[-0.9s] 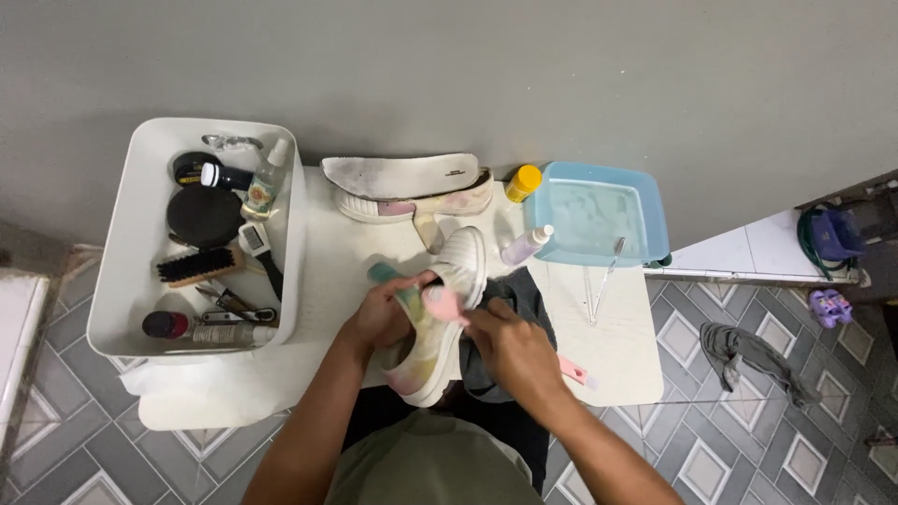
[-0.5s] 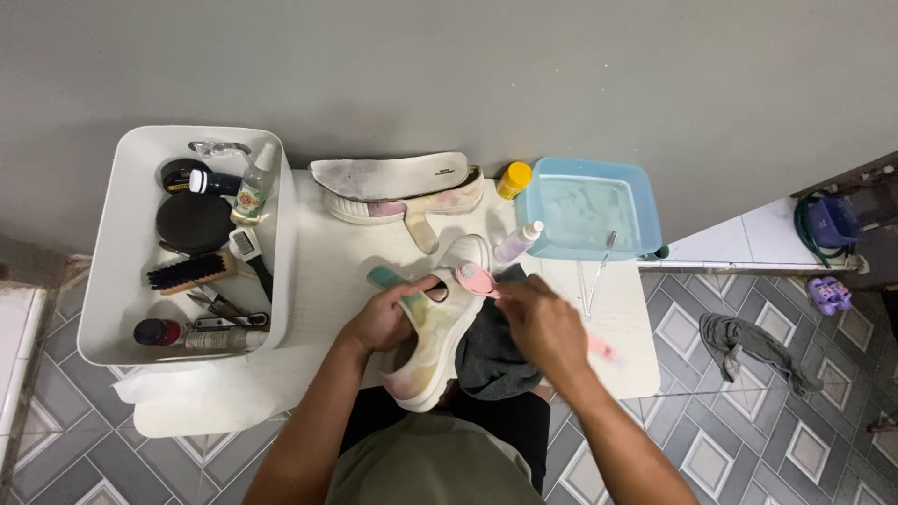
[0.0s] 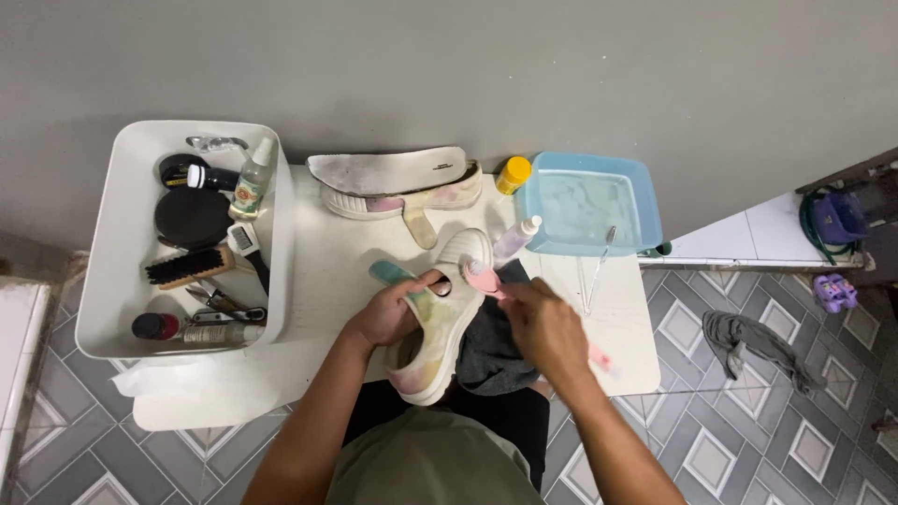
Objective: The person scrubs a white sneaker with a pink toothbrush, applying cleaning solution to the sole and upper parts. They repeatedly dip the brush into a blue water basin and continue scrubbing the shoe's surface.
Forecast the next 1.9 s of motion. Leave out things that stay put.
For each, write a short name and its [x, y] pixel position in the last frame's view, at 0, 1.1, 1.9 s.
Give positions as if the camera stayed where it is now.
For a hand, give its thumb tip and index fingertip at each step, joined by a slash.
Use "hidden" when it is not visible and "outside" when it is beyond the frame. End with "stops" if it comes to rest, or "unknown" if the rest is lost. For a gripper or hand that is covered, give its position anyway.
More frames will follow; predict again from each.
pink scrubbing brush: [530, 313] [486, 360] [527, 305]
left hand: [426, 282]/[444, 279] [416, 283]/[440, 272] [391, 312]/[382, 271]
right hand: [503, 309]/[494, 300] [461, 344]/[460, 343] [518, 309]/[514, 288]

